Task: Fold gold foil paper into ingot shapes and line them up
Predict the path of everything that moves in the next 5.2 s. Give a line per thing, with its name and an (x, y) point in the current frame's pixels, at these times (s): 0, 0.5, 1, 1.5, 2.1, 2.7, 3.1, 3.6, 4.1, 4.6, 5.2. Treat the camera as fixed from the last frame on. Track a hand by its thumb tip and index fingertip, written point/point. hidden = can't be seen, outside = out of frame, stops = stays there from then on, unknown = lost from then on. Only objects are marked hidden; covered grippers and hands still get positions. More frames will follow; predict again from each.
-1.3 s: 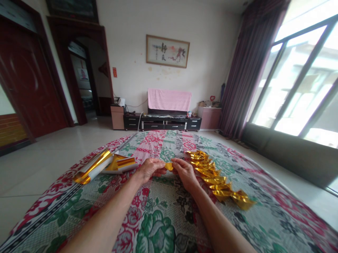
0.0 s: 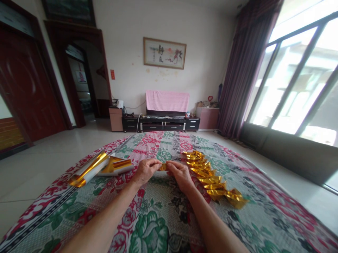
left hand: (161, 165)/(163, 165) (163, 165)/(163, 163) (161, 161)/(163, 164) (162, 165)/(164, 163) (163, 167)/(165, 167) (164, 165)/(162, 171) (164, 167)/(163, 173) (161, 164)/(159, 170) (159, 163)/(159, 165) (162, 165)/(163, 165) (162, 166)/(165, 165)
right hand: (169, 164)/(166, 163) (168, 164)/(166, 162) (166, 166)/(164, 166) (166, 165)/(163, 164) (166, 165)/(164, 169) (168, 163)/(166, 165) (168, 163)/(164, 167) (166, 167)/(163, 166) (164, 169)/(164, 159) stops

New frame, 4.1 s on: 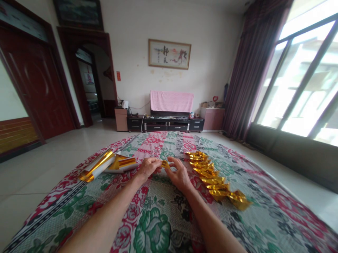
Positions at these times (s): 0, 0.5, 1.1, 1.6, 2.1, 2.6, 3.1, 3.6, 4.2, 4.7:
right hand: (167, 168)/(167, 159) (167, 168)/(164, 165) (166, 168)/(165, 163) (169, 168)/(165, 165) (171, 171)/(164, 166) (171, 163)/(169, 161) (171, 163)/(167, 162) stops

